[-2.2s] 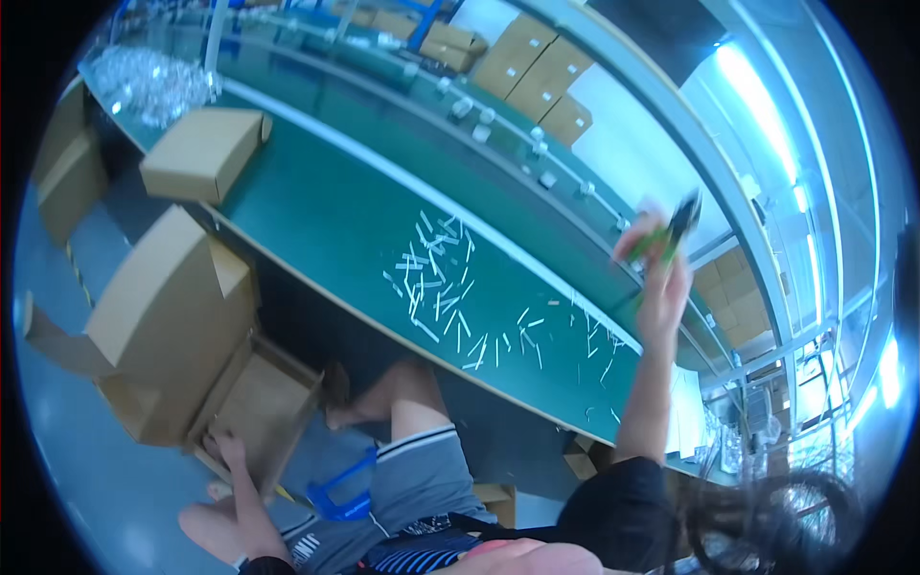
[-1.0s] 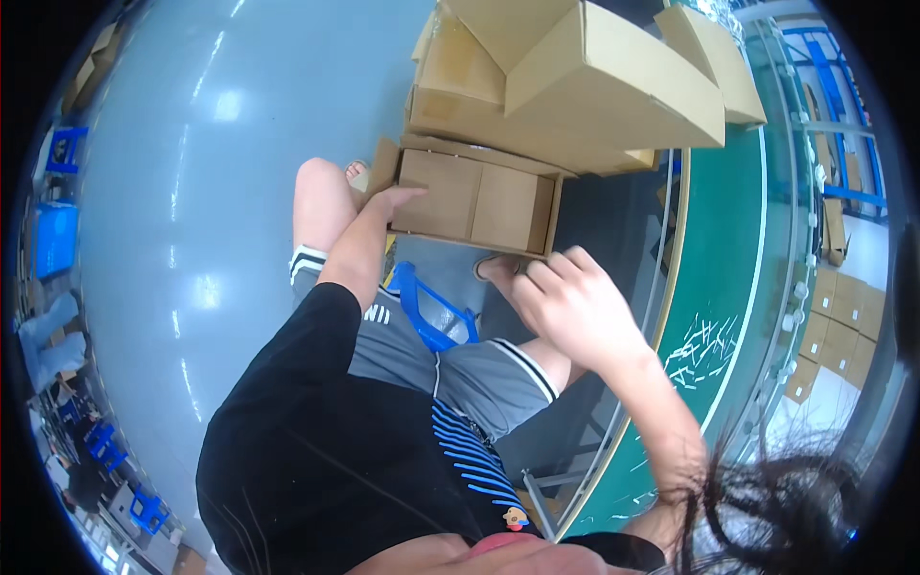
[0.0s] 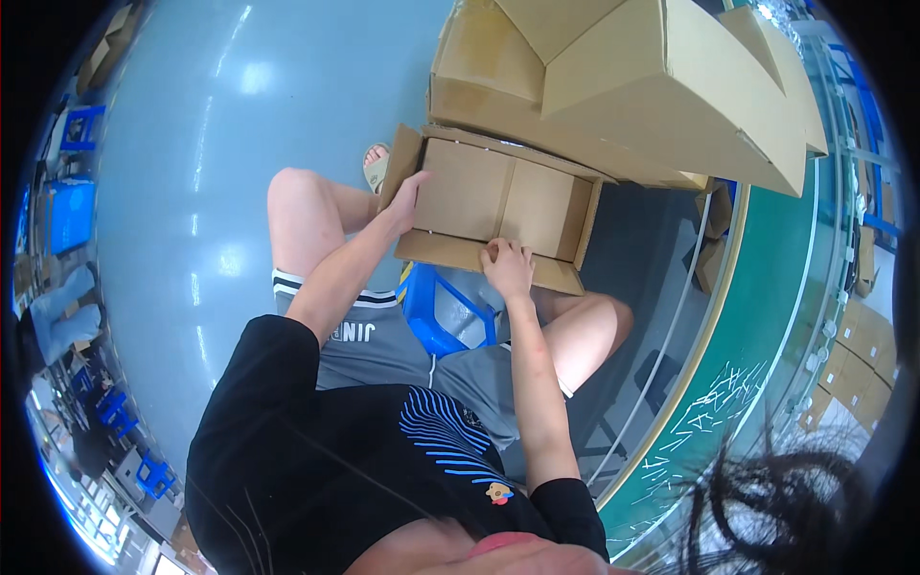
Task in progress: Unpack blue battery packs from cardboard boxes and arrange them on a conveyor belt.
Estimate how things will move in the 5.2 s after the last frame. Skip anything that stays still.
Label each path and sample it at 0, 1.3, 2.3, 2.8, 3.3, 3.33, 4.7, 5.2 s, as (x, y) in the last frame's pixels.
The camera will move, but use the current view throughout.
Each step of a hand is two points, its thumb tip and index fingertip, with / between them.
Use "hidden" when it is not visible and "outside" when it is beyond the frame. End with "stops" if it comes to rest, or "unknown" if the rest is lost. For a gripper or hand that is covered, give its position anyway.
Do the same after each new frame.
small cardboard box: (463, 191) (462, 204) (529, 235) (565, 501) (514, 549) (517, 546) (782, 398) (795, 333)
left hand: (435, 177)/(443, 183) (456, 199)/(443, 186) (446, 251)/(430, 187) (469, 469)/(489, 434) (422, 512)/(437, 481) (432, 510)/(449, 478) (824, 356)/(816, 305) (825, 261)/(809, 255)
right hand: (485, 255)/(493, 248) (425, 176)/(435, 175) (549, 217)/(519, 213) (564, 390)/(546, 377) (536, 487)/(515, 471) (534, 484)/(519, 462) (785, 454)/(763, 438) (840, 375)/(820, 367)

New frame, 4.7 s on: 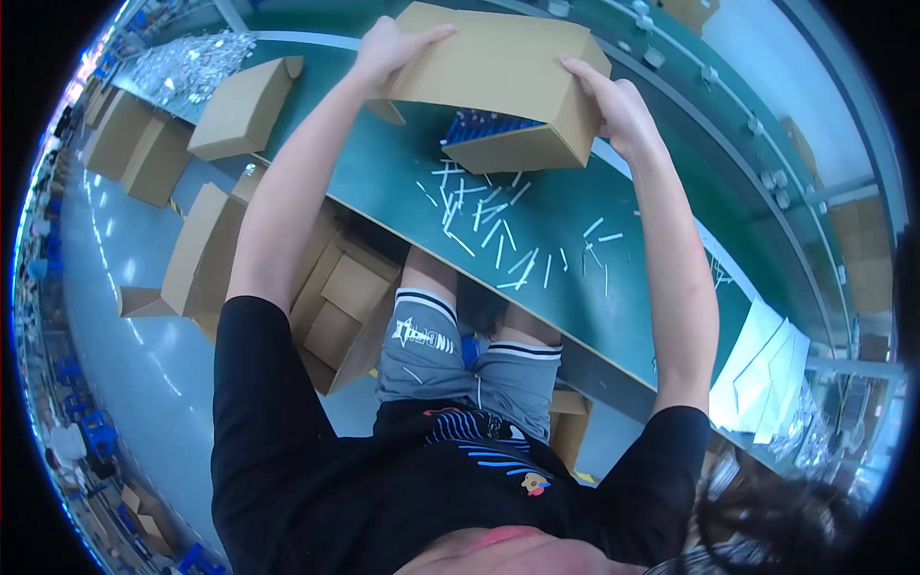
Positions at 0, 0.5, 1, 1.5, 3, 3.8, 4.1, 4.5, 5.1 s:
small cardboard box: (496, 86) (437, 82) (400, 81) (408, 81) (679, 158) (185, 55) (196, 68) (244, 86) (213, 116)
left hand: (449, 35)/(414, 50) (358, 59)/(381, 60) (368, 133)/(357, 84) (362, 169)/(330, 141) (398, 167)/(360, 118) (131, 96)/(152, 84) (149, 96)/(162, 102) (196, 112)/(216, 140) (178, 123)/(191, 153)
right hand: (561, 70)/(571, 97) (444, 16)/(488, 25) (426, 146)/(435, 73) (451, 132)/(464, 72) (663, 238)/(691, 224) (450, 164)/(439, 148) (526, 254)/(519, 250) (409, 242)/(399, 240) (411, 42)/(404, 49)

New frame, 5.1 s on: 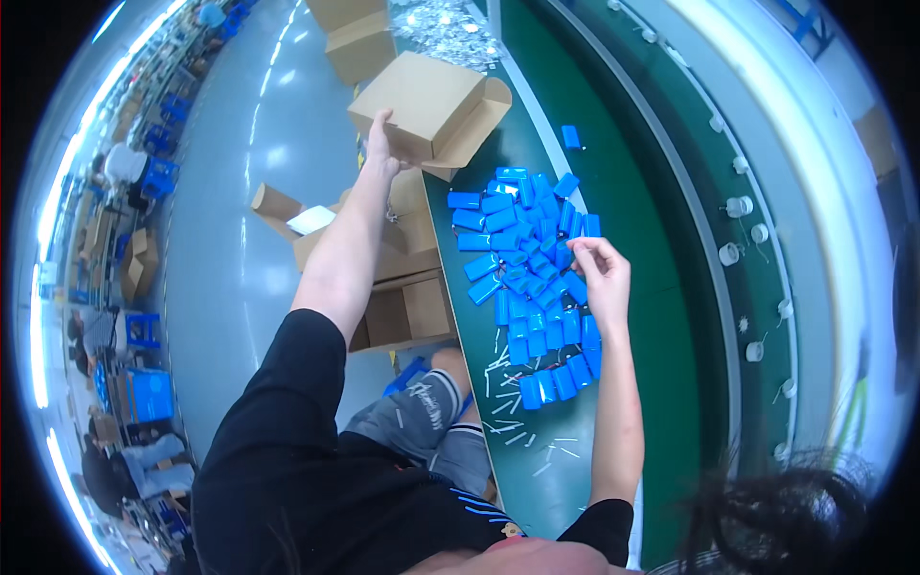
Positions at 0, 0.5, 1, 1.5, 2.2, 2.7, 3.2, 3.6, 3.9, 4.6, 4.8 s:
small cardboard box: (424, 105) (140, 231) (236, 232) (390, 213) (420, 184) (424, 201) (424, 201) hidden hidden hidden hidden
small cardboard box: (441, 162) (168, 144) (250, 189) (357, 226) (401, 197) hidden hidden hidden hidden hidden hidden
single blue battery pack: (571, 137) (571, 137) (571, 137) (571, 137) (571, 137) (571, 137) (566, 84) (570, 182) (596, 236) stops
left hand: (387, 109)/(386, 127) (117, 277)/(133, 256) (202, 239)/(210, 237) (343, 195)/(349, 194) (372, 169)/(378, 174) (310, 175)/(314, 170) (240, 299)/(239, 306) (319, 385)/(323, 381) (391, 410)/(394, 408) (485, 420)/(499, 413) (489, 406)/(501, 401)
right hand: (576, 247)/(569, 244) (551, 315)/(537, 318) (513, 330)/(511, 330) (494, 391)/(495, 390) (535, 355)/(534, 353) (514, 167)/(518, 164) (551, 89)/(554, 80) (533, 194)/(540, 181) (543, 497)/(540, 491) (551, 539)/(542, 528) (563, 557)/(550, 543)

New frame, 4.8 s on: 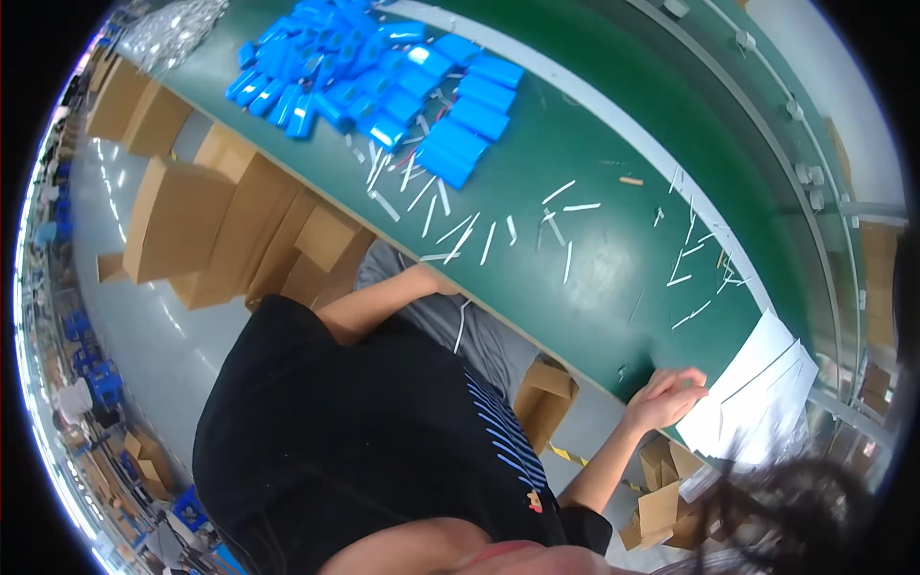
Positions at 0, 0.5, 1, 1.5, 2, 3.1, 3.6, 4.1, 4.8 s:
row of blue battery packs: (471, 118) (471, 118) (507, 176) (578, 270) (580, 276) (541, 287) (517, 286) (520, 287) (554, 301)
left hand: (470, 276)/(478, 260) (498, 163)/(472, 98) (507, 197)/(519, 133) (526, 275)/(580, 239) (590, 294)/(633, 235) (526, 311)/(566, 215) (475, 280)/(502, 190) (506, 280)/(548, 219) (551, 301)/(592, 247)
right hand: (701, 381)/(671, 375) (546, 122)/(548, 105) (530, 156)/(544, 135) (623, 304)/(658, 283) (612, 321)/(654, 287) (578, 325)/(630, 273) (552, 300)/(583, 254) (560, 298)/(595, 250) (550, 314)/(608, 263)

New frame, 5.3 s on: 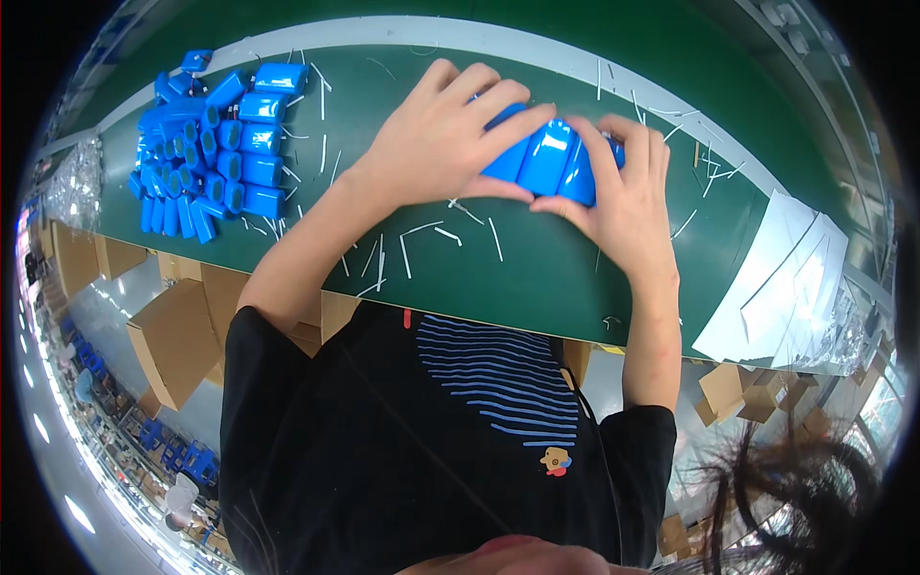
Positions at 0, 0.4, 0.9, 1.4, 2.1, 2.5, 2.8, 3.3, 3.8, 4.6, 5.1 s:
row of blue battery packs: (546, 155) (548, 135) (537, 137) stops
row of blue battery packs: (264, 139) (264, 139) (264, 139) (281, 135) (287, 129) (293, 195) (463, 277) (505, 283) (496, 283) (497, 279) (514, 212)
left hand: (526, 192)/(549, 110) (533, 169)/(551, 86) (285, 218)/(261, 199) (317, 162)/(239, 161) (322, 140)/(232, 125) (341, 211)/(251, 160) (463, 306)/(460, 232) (490, 313)/(504, 243) (464, 317)/(455, 231) (475, 300)/(492, 247) (492, 247)/(521, 186)
right hand: (532, 203)/(569, 123) (540, 172)/(571, 99) (338, 75)/(312, 67) (311, 131)/(268, 83) (318, 140)/(280, 94) (345, 195)/(294, 143) (493, 309)/(487, 231) (544, 331)/(592, 263) (553, 339)/(594, 277) (502, 306)/(524, 251) (516, 252)/(547, 178)

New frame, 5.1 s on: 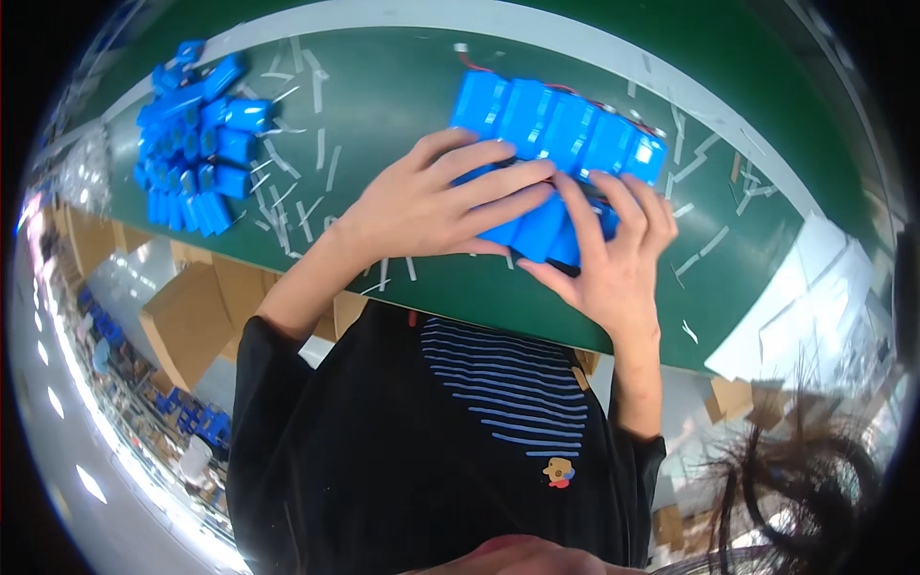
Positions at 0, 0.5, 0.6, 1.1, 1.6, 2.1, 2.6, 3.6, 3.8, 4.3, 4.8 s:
row of blue battery packs: (562, 129) (583, 129) (567, 121) (592, 122) (634, 116) (634, 116) (634, 116) (634, 116) (634, 116) hidden hidden
row of blue battery packs: (532, 218) (551, 216) (543, 211) (559, 206) (523, 219) stops
row of blue battery packs: hidden (239, 159) (239, 159) (239, 159) (239, 159) (253, 169) (267, 168) (345, 196) (346, 192) (337, 192) (320, 196)
left hand: (507, 250)/(542, 189) (512, 252)/(553, 187) (512, 254)/(553, 193) (539, 250)/(585, 174) (250, 194)/(223, 189) (286, 191)/(228, 174) (307, 188)/(247, 168) (363, 254)/(302, 194) (371, 241)/(306, 185) (358, 257)/(293, 221) (338, 256)/(269, 230)
right hand: (531, 258)/(571, 183) (550, 255)/(580, 182) (549, 254)/(576, 183) (554, 253)/(590, 165) (326, 131)/(279, 122) (300, 163)/(252, 122) (312, 167)/(259, 125) (460, 210)/(400, 135) (439, 196)/(386, 125) (425, 207)/(371, 115) (402, 210)/(349, 139)

